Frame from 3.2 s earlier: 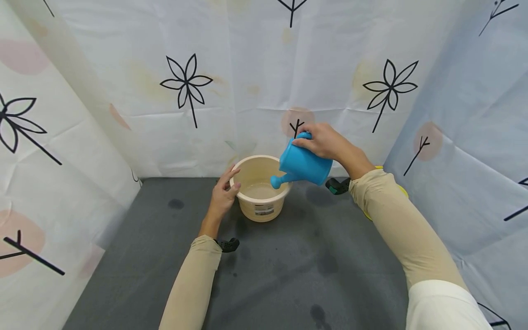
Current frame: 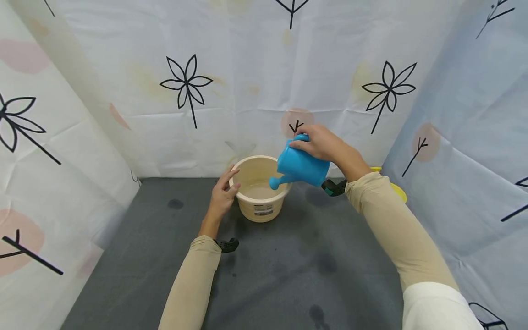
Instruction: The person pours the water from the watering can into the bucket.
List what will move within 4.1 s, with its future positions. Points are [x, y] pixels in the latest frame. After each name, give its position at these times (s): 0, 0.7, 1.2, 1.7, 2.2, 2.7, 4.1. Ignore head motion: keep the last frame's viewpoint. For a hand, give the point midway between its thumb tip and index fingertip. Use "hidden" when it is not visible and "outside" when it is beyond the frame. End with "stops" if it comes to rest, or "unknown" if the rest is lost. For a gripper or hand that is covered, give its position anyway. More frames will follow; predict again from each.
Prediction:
blue watering can: [303, 165] [311, 171] [317, 178] [319, 183] [320, 183] [323, 185] [340, 196]
right hand: [293, 142] [314, 149] [328, 162] [334, 172] [336, 178] [341, 183] [350, 204]

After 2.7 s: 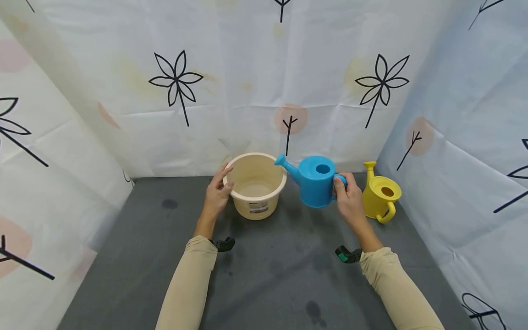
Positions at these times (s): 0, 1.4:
blue watering can: [317, 182] [334, 192]
right hand: [335, 179] [345, 199]

